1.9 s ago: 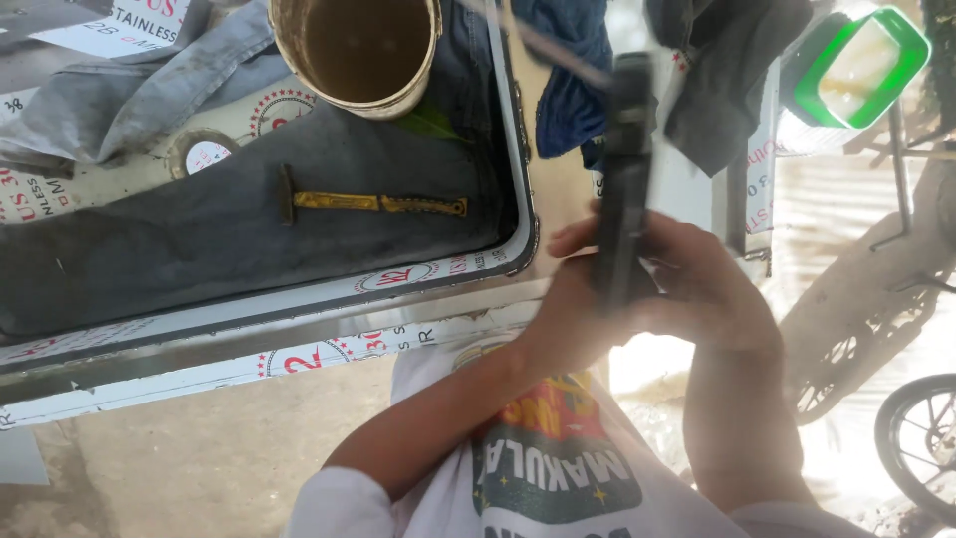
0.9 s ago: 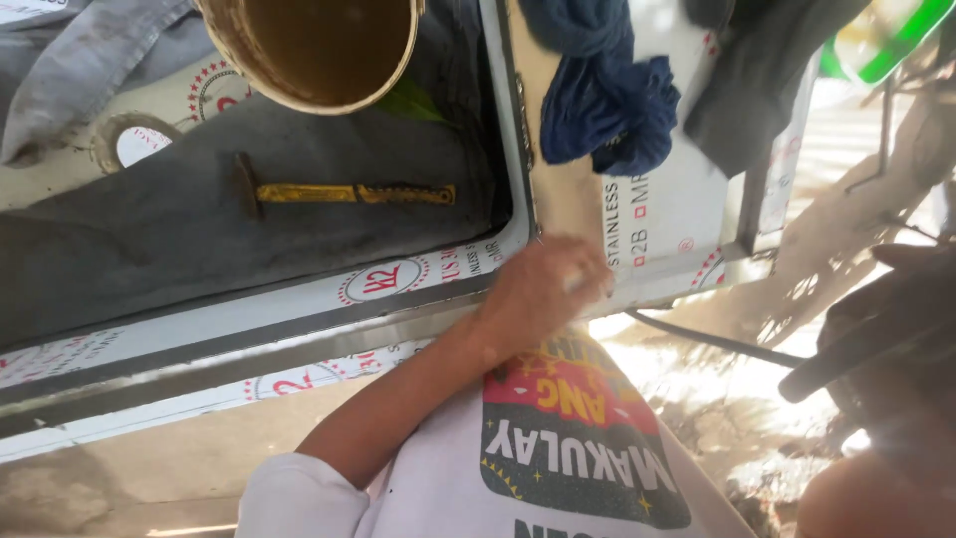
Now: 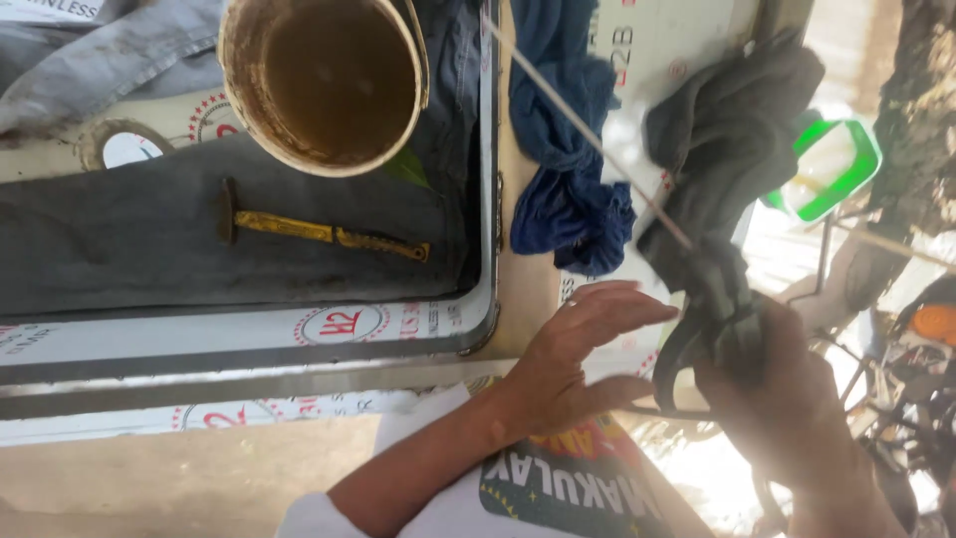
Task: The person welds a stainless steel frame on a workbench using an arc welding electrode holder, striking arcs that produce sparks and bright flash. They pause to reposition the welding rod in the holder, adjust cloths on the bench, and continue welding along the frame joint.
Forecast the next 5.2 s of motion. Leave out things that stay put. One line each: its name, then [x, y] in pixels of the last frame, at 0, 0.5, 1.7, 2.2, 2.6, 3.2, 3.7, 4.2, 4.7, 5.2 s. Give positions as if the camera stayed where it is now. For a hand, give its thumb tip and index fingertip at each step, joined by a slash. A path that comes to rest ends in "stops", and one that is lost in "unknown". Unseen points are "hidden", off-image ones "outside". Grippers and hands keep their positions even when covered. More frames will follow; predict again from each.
black electrode holder with welding rod: [720, 314] [715, 311] [702, 306] [707, 309] [718, 346] [704, 303] [704, 298] [708, 301] [710, 303] [710, 295]
left hand: [643, 388]/[651, 310] [654, 365]/[597, 244] [653, 351]/[589, 251] [653, 355]/[591, 253] [618, 336]/[594, 279] [646, 366]/[582, 252] stops
right hand: [708, 365]/[747, 302] [712, 356]/[747, 321] [692, 349]/[724, 314] [706, 346]/[736, 313] [690, 384]/[690, 341] [683, 341]/[725, 320] [685, 341]/[715, 312] [685, 344]/[720, 315] [685, 345]/[724, 322] [683, 338]/[700, 288]

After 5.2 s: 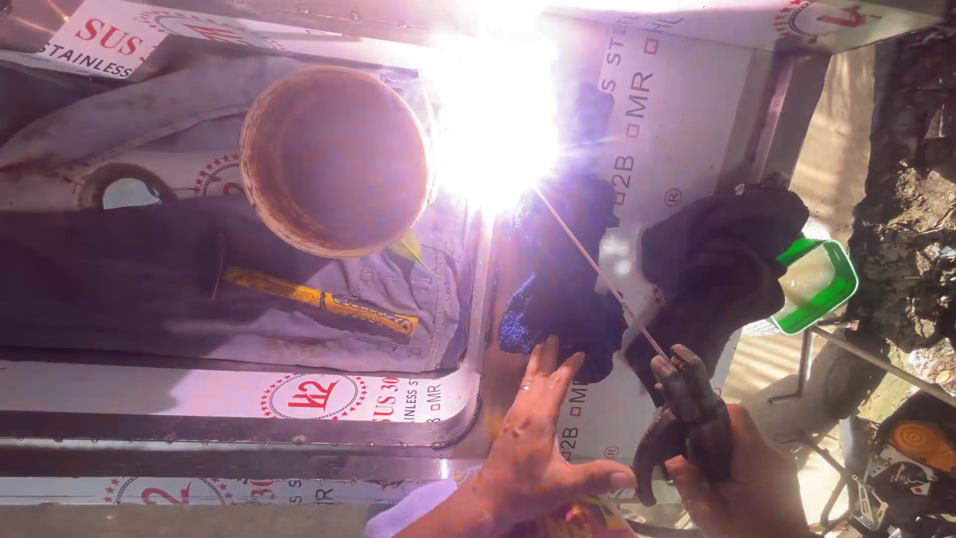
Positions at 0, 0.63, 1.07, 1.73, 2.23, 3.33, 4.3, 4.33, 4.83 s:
black electrode holder with welding rod: [693, 412] [693, 416] [692, 422] [688, 452] [684, 443] [670, 432] stops
right hand: [664, 455]/[684, 403] [670, 455]/[697, 410] [678, 454]/[702, 414] [679, 475]/[722, 440] [679, 471]/[714, 436] [669, 457]/[680, 413] [673, 466]/[703, 433] [673, 464]/[703, 431] [669, 464]/[683, 429]

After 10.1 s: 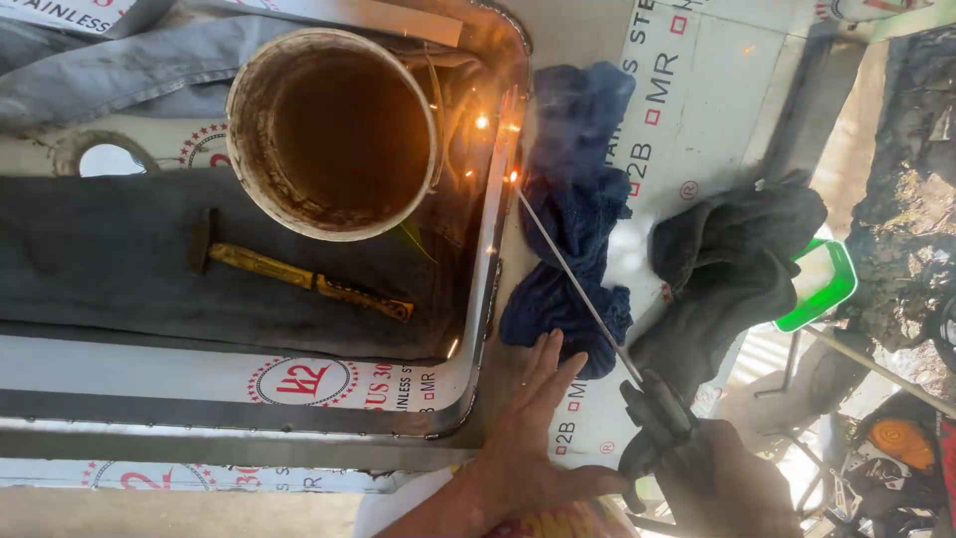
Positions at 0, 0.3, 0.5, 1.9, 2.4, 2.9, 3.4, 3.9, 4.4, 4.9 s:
right hand: [662, 462]/[696, 432] [662, 461]/[692, 431] [666, 465]/[693, 429] [664, 463]/[694, 434] [659, 467]/[682, 425] [662, 462]/[691, 433] [661, 463]/[681, 424] [662, 465]/[690, 428] [661, 457]/[688, 433] [651, 466]/[680, 421]

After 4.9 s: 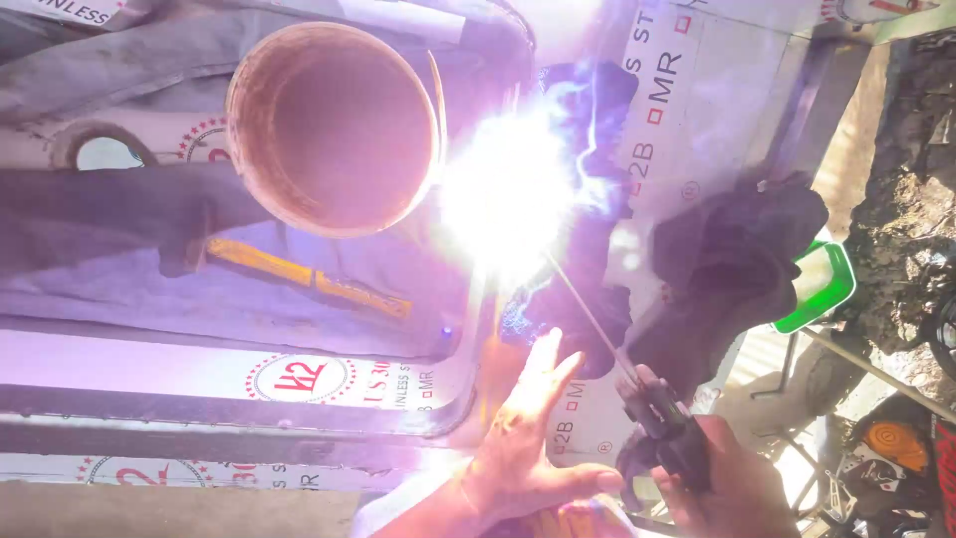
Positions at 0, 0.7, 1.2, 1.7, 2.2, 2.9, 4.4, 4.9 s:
black electrode holder with welding rod: [663, 424] [662, 424] [662, 424] [660, 423] [726, 444] [697, 460] [708, 453] [695, 446]
blue terry towel: [592, 164] [592, 164] [592, 164] [592, 164] [592, 164] [592, 164] [503, 163] [489, 160]
left hand: [614, 483]/[576, 355] [612, 484]/[575, 356] [613, 483]/[575, 354] [612, 488]/[576, 356] [606, 446]/[584, 359] [599, 398]/[586, 370] [533, 189]/[520, 160] [354, 97]/[340, 88]
right hand: [650, 466]/[679, 421] [657, 468]/[677, 428] [659, 474]/[675, 428] [658, 459]/[688, 428] [693, 472]/[723, 434] [657, 479]/[684, 456] [668, 484]/[677, 455] [665, 487]/[673, 452]

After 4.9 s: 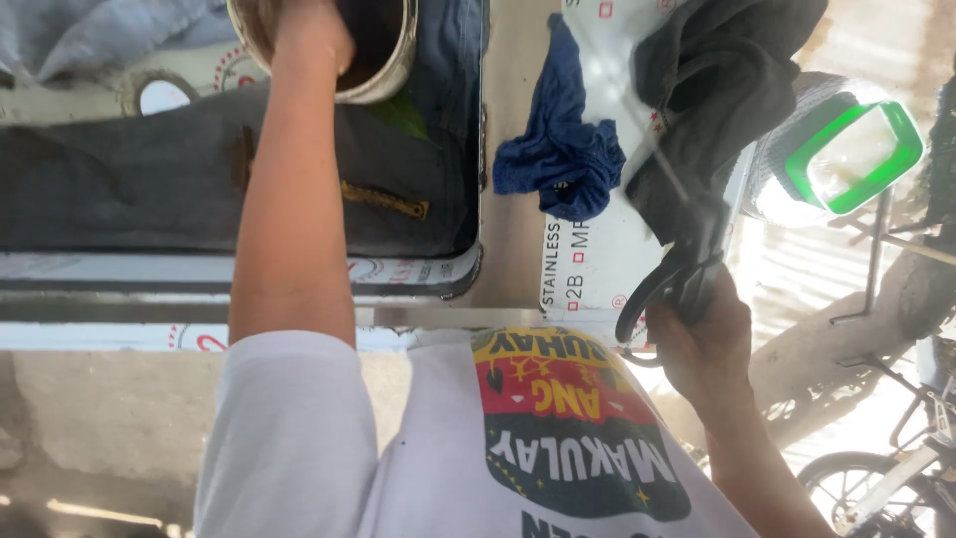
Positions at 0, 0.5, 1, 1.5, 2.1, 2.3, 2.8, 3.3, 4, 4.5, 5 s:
black electrode holder with welding rod: [690, 257] [678, 261] [681, 260] [700, 313] [557, 449] [525, 464] [544, 519] outside outside [711, 537] outside
left hand: [355, 13]/[341, 6] outside/[454, 17] [521, 12]/outside [453, 8]/outside [564, 371]/[584, 342] [555, 350]/[587, 333] [579, 344]/[606, 327] [645, 300]/[655, 282] [647, 325]/[691, 307] [659, 326]/[680, 305] [675, 335]/[671, 308]
right hand: [663, 303]/[668, 267] [655, 299]/[661, 275] [658, 304]/[661, 275] [656, 336]/[672, 304] [530, 440]/[558, 435] [503, 458]/[524, 459] [525, 525]/[549, 522] outside outside outside/[724, 523] outside

